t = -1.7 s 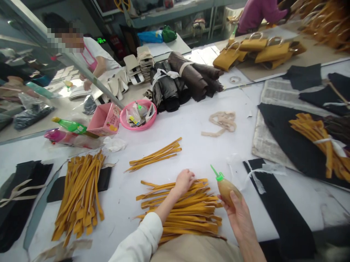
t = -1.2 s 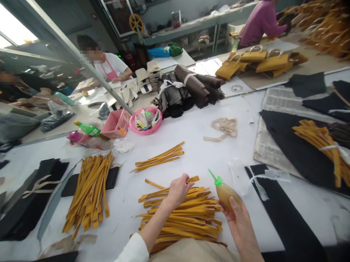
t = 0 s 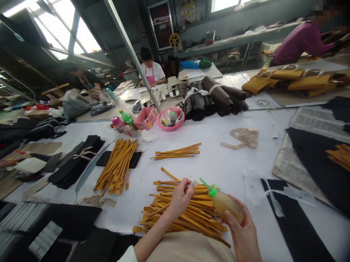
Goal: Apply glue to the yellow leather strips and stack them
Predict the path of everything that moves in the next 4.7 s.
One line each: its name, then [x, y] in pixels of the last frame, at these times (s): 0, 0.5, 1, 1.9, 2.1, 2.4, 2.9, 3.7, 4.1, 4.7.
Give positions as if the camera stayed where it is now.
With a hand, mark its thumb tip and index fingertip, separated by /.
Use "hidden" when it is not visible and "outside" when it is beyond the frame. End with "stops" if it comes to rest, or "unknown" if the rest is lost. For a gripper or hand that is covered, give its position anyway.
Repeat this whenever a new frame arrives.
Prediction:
glue bottle with green nozzle: [225, 205] [220, 210] [220, 207] [216, 206] [225, 207] [220, 210] [220, 210] [219, 206] [244, 205] [246, 202]
yellow leather strip: [177, 179] [177, 179] [176, 180] [176, 179] [177, 179] [176, 179] [176, 179] [176, 178] [174, 176] [177, 159]
left hand: [193, 185]/[192, 190] [193, 187]/[192, 190] [193, 187]/[191, 190] [194, 188]/[192, 190] [193, 187]/[191, 189] [193, 186]/[192, 189] [193, 184]/[191, 188] [193, 185]/[191, 188] [187, 177]/[190, 177] [198, 168]/[199, 164]
right hand: [225, 209]/[231, 198] [220, 220]/[227, 204] [220, 217]/[229, 203] [215, 214]/[224, 200] [222, 213]/[233, 201] [218, 219]/[228, 204] [217, 216]/[227, 201] [218, 215]/[224, 199] [248, 205]/[244, 196] [249, 203]/[248, 199]

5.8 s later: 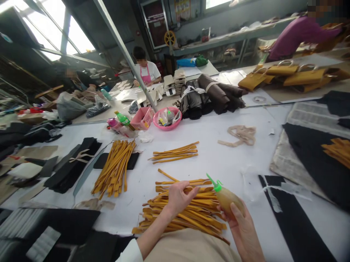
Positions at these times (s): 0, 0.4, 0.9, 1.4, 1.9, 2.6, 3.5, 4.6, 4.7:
glue bottle with green nozzle: [228, 200] [230, 205] [229, 214] [221, 212] [220, 207] [222, 204] [220, 206] [216, 198] [220, 195]
left hand: [195, 187]/[186, 195] [193, 189]/[192, 195] [193, 186]/[194, 193] [194, 185]/[193, 191] [193, 184]/[193, 191] [193, 184]/[192, 190] [191, 182]/[191, 186] [192, 178]/[192, 185] [192, 178]/[191, 185]
right hand: [230, 203]/[230, 195] [232, 210]/[233, 199] [225, 222]/[237, 205] [220, 222]/[230, 207] [219, 217]/[229, 203] [218, 212]/[231, 199] [217, 214]/[228, 199] [214, 205]/[224, 192] [217, 203]/[229, 192]

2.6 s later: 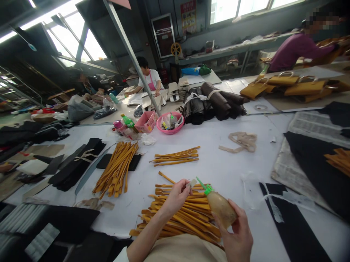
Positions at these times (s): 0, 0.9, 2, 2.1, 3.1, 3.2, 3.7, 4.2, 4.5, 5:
glue bottle with green nozzle: [220, 206] [218, 209] [214, 200] [219, 198] [225, 197] [231, 197] [239, 196] [236, 199] [236, 199] [229, 204]
yellow leather strip: [174, 183] [173, 182] [173, 180] [174, 180] [172, 179] [170, 177] [172, 165] [176, 164] stops
left hand: [192, 186]/[191, 191] [191, 183]/[190, 188] [191, 179]/[191, 187] [191, 179]/[190, 187] [187, 175]/[189, 178] [184, 172]/[186, 167] [194, 158]/[192, 149] [199, 185]/[199, 183] [194, 183]/[196, 183] [193, 190]/[184, 199]
right hand: [216, 214]/[229, 202] [214, 216]/[226, 203] [212, 207]/[222, 195] [215, 206]/[227, 195] [224, 200]/[231, 194] [231, 199]/[236, 194] [238, 199]/[245, 197] [235, 199]/[242, 199] [235, 200]/[241, 198] [229, 206]/[234, 199]

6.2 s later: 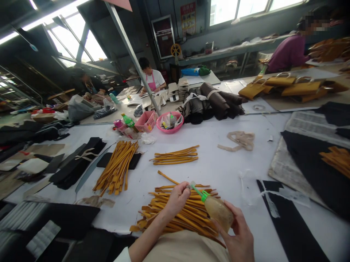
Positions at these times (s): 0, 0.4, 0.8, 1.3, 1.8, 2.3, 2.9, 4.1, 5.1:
glue bottle with green nozzle: [217, 210] [215, 212] [214, 208] [220, 205] [215, 208] [216, 209] [214, 207] [216, 197] [234, 196]
yellow leather strip: [175, 182] [175, 182] [174, 182] [175, 183] [174, 181] [175, 182] [174, 181] [175, 180] [173, 165]
left hand: [189, 190]/[188, 195] [189, 189]/[188, 191] [189, 191]/[188, 192] [188, 190]/[188, 191] [189, 187]/[187, 190] [189, 184]/[187, 189] [190, 184]/[187, 187] [189, 183]/[188, 185] [200, 179]/[201, 175]
right hand: [216, 218]/[224, 203] [215, 219]/[223, 204] [213, 215]/[220, 201] [216, 212]/[227, 199] [212, 217]/[222, 203] [213, 216]/[223, 202] [212, 212]/[222, 200] [211, 201]/[220, 190] [232, 198]/[241, 197]

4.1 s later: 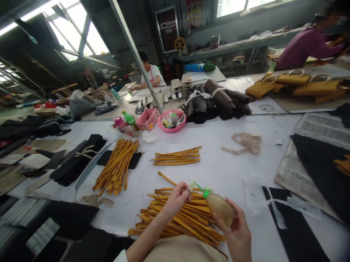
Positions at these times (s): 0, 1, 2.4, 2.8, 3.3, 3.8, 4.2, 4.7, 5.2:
glue bottle with green nozzle: [219, 207] [239, 206] [229, 216] [228, 225] [219, 223] [222, 220] [218, 219] [217, 212] [222, 211]
yellow leather strip: [174, 183] [174, 166] stops
left hand: [190, 190]/[189, 192] [202, 184]/[202, 179] [191, 197]/[189, 205] [190, 197]/[192, 203] [194, 197]/[193, 203] [195, 195]/[193, 200] stops
right hand: [214, 213]/[224, 200] [237, 208]/[246, 206] [229, 222]/[235, 211] [227, 232]/[236, 217] [218, 233]/[227, 216] [219, 228]/[230, 213] [215, 227]/[225, 212] [215, 221]/[226, 209] [218, 219]/[229, 208]

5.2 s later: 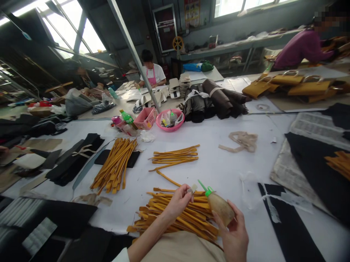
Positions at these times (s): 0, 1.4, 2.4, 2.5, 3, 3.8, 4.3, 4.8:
glue bottle with green nozzle: [219, 207] [220, 209] [218, 214] [216, 213] [228, 208] [234, 203] [230, 199] [233, 204]
yellow leather strip: [174, 183] [175, 182] [175, 183] [175, 183] [175, 181] [172, 178] [174, 164] [174, 164]
left hand: [194, 191]/[191, 194] [192, 188]/[190, 193] [193, 188]/[190, 193] [193, 188]/[190, 193] [192, 187]/[190, 192] [193, 173]/[196, 166] [190, 188]/[192, 187] [193, 188]/[194, 193]
right hand: [215, 214]/[227, 203] [216, 216]/[227, 204] [215, 222]/[225, 207] [214, 222]/[223, 207] [226, 212]/[234, 204] [235, 204]/[241, 202] [231, 200]/[237, 199] [233, 206]/[240, 202]

